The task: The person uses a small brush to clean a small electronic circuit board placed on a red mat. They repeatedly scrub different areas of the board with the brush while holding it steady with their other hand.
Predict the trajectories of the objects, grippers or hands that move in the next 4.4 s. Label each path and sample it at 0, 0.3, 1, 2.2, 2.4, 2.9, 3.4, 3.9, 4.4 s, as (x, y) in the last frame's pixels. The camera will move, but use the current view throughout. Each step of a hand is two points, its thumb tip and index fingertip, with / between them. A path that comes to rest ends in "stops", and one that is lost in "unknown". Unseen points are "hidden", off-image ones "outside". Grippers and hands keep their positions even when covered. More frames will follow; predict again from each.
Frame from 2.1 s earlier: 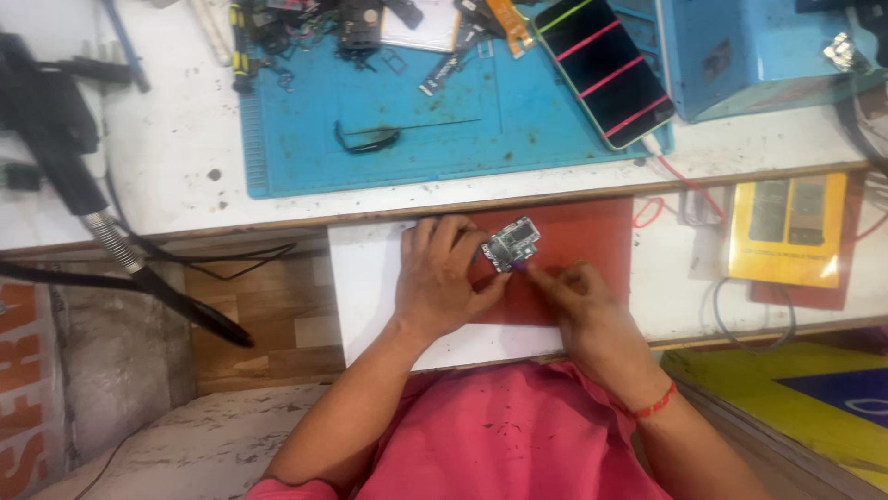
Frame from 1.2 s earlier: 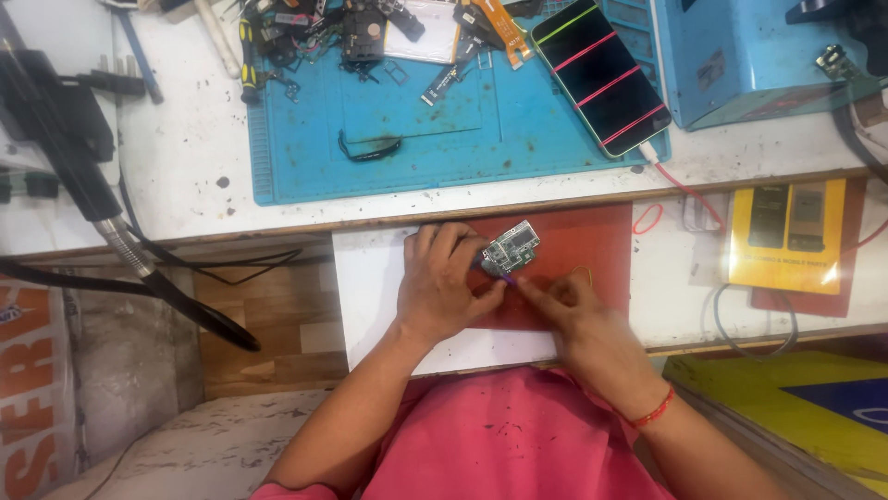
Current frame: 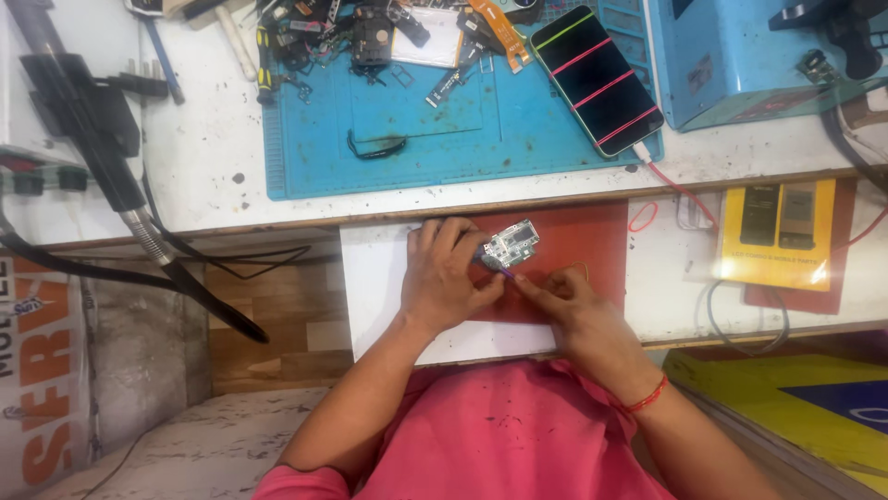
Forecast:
purple toothbrush: (512, 278) (520, 270) (519, 273) (520, 272) (533, 265) (527, 275) (530, 275) (526, 277) (523, 281)
right hand: (557, 316)/(520, 280) (558, 314)/(527, 272) (557, 309)/(525, 273) (566, 314)/(528, 273) (575, 304)/(533, 266) (549, 350)/(535, 274) (573, 312)/(537, 273) (568, 311)/(535, 274) (573, 318)/(533, 281)

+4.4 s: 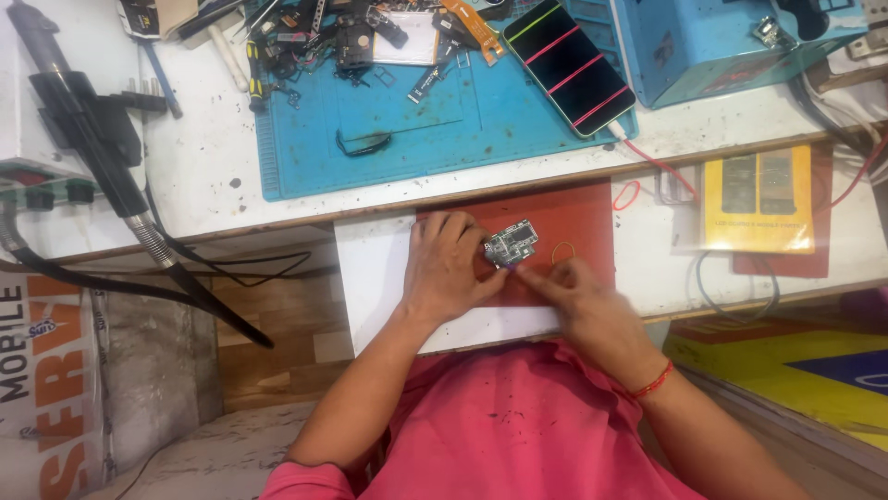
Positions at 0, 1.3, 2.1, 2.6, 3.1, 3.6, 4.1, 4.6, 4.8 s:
purple toothbrush: (516, 269) (522, 260) (538, 251) (551, 238) (568, 234) (523, 263) (517, 263) (542, 261) (557, 255)
small circuit board: (511, 243) (500, 222) (492, 226) (497, 221) (493, 220) (494, 224) (497, 220) (503, 216) (504, 213)
left hand: (502, 274)/(484, 242) (503, 266)/(481, 230) stops
right hand: (566, 304)/(526, 269) (561, 297)/(526, 261) (577, 288)/(540, 249) (587, 276)/(555, 237) (585, 276)/(558, 244) (567, 302)/(526, 262) (560, 299)/(525, 263) (574, 297)/(546, 258) (591, 291)/(552, 253)

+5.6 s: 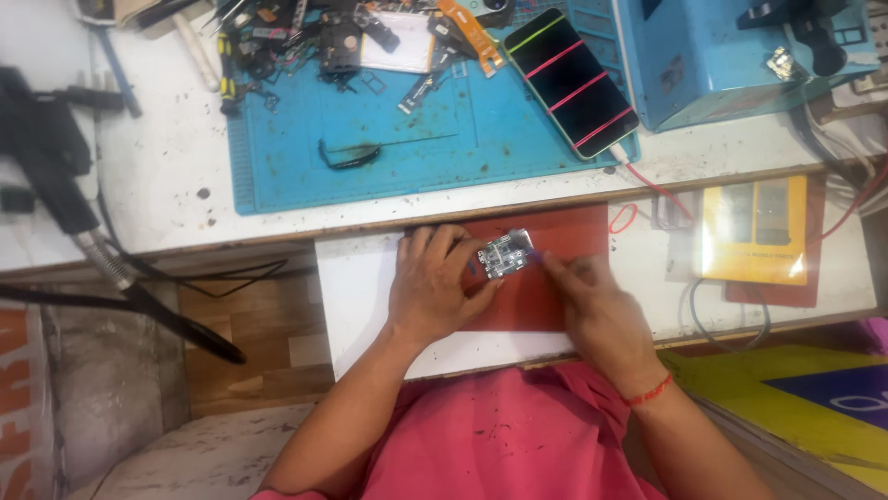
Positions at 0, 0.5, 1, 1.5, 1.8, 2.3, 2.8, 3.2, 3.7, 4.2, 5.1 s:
purple toothbrush: (541, 258) (603, 325) (632, 306) (552, 280) (561, 271) (563, 274) (529, 273) (544, 262) (535, 269) (514, 282) (528, 278)
small circuit board: (505, 254) (511, 274) (511, 274) (512, 261) (508, 262) (511, 261) (512, 264) (509, 265) (510, 263) (507, 259) (513, 266)
left hand: (496, 283)/(480, 247) (380, 301)/(317, 271) (378, 333)/(331, 309) (513, 288)/(486, 247) (509, 289)/(486, 255) (512, 289)/(488, 255) (504, 285)/(489, 254) (505, 287)/(487, 255) (498, 291)/(490, 243) (498, 291)/(485, 237) (504, 285)/(495, 237)
right hand: (573, 295)/(548, 255) (600, 359)/(618, 330) (644, 331)/(635, 303) (564, 305)/(559, 271) (566, 286)/(578, 276) (576, 301)/(568, 265) (559, 305)/(528, 266) (574, 315)/(541, 267) (565, 315)/(534, 273) (557, 310)/(524, 273) (566, 313)/(532, 275)

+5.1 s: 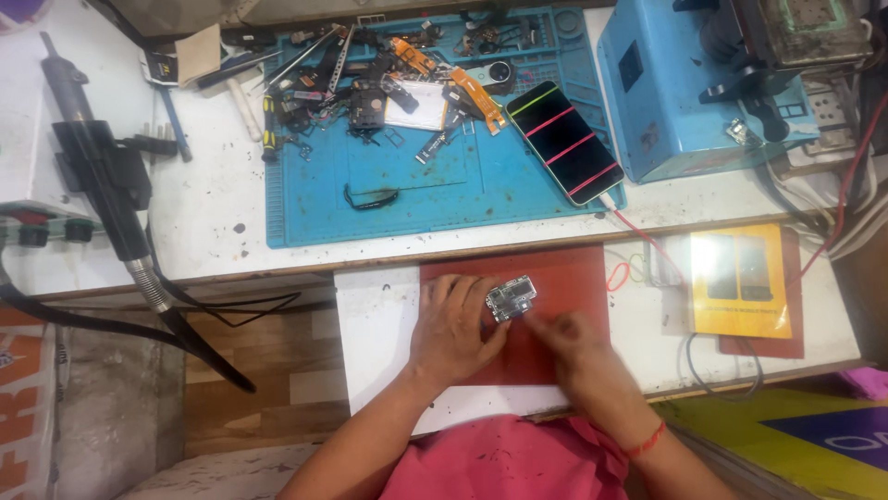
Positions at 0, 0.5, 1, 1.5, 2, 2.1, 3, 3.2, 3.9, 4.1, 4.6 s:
purple toothbrush: (527, 317) (522, 318) (530, 313) (517, 318) (518, 321) (533, 310) (517, 321) (519, 320) (536, 304) (541, 289) (543, 289)
left hand: (504, 323)/(495, 278) (499, 318)/(491, 274) (507, 320)/(490, 285) (504, 326)/(485, 291) (506, 324)/(484, 273) (507, 327)/(481, 280) (501, 322)/(483, 288) stops
right hand: (564, 349)/(530, 313) (564, 355)/(533, 317) (567, 348)/(534, 308) (564, 347)/(527, 308) (562, 349)/(525, 313) (564, 345)/(532, 309) (570, 352)/(533, 309) (563, 349)/(523, 310) (566, 345)/(530, 307) (568, 338)/(533, 299) (570, 334)/(537, 296)

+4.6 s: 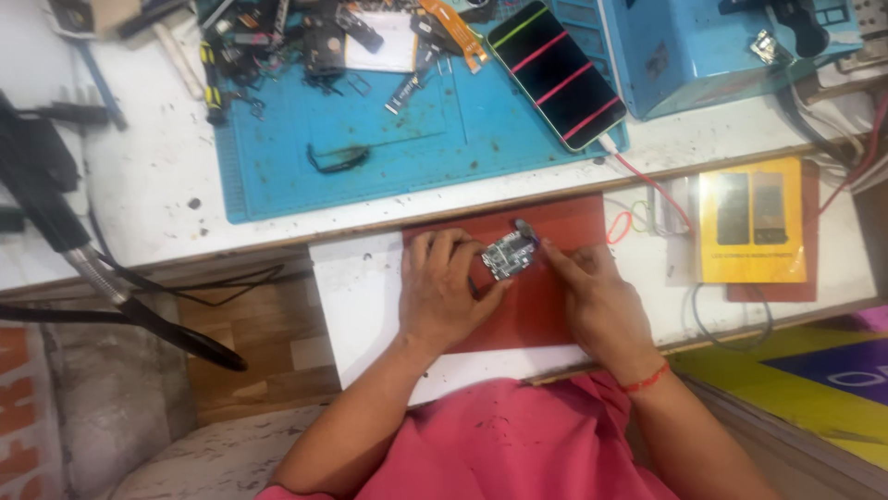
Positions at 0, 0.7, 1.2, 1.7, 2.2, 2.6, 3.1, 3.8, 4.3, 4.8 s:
purple toothbrush: (544, 247) (531, 269) (530, 269) (531, 270) (530, 270) (523, 280) (545, 271) (532, 267) (525, 271) (531, 266)
right hand: (572, 295)/(537, 255) (568, 298)/(534, 263) (569, 296)/(535, 259) (571, 300)/(535, 262) (569, 299)/(535, 264) (566, 306)/(532, 272) (582, 304)/(550, 264) (570, 302)/(536, 263) (561, 302)/(528, 265) (568, 297)/(536, 260)

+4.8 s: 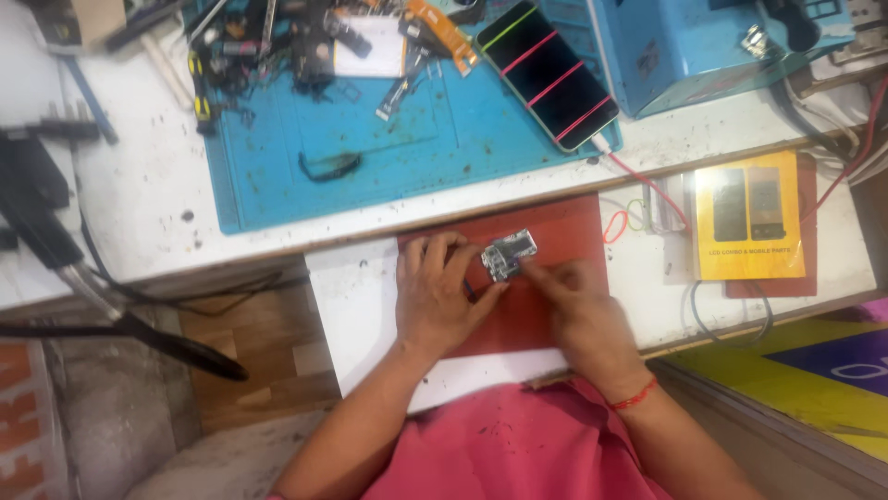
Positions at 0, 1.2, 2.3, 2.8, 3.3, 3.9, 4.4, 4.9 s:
purple toothbrush: (526, 268) (527, 268) (523, 279) (531, 265) (543, 252) (484, 286) (477, 294) (476, 283)
left hand: (500, 288)/(478, 250) (500, 286)/(479, 251) (502, 287)/(485, 249) (500, 283)/(479, 246) (499, 283)/(479, 245) (479, 278)/(499, 290) (462, 323)/(477, 290) (455, 320)/(471, 278)
right hand: (565, 298)/(531, 262) (568, 299)/(533, 262) (564, 311)/(527, 273) (568, 303)/(534, 264) (570, 299)/(537, 259) (525, 326)/(532, 286) (544, 285)/(541, 227) (523, 262)/(533, 203)

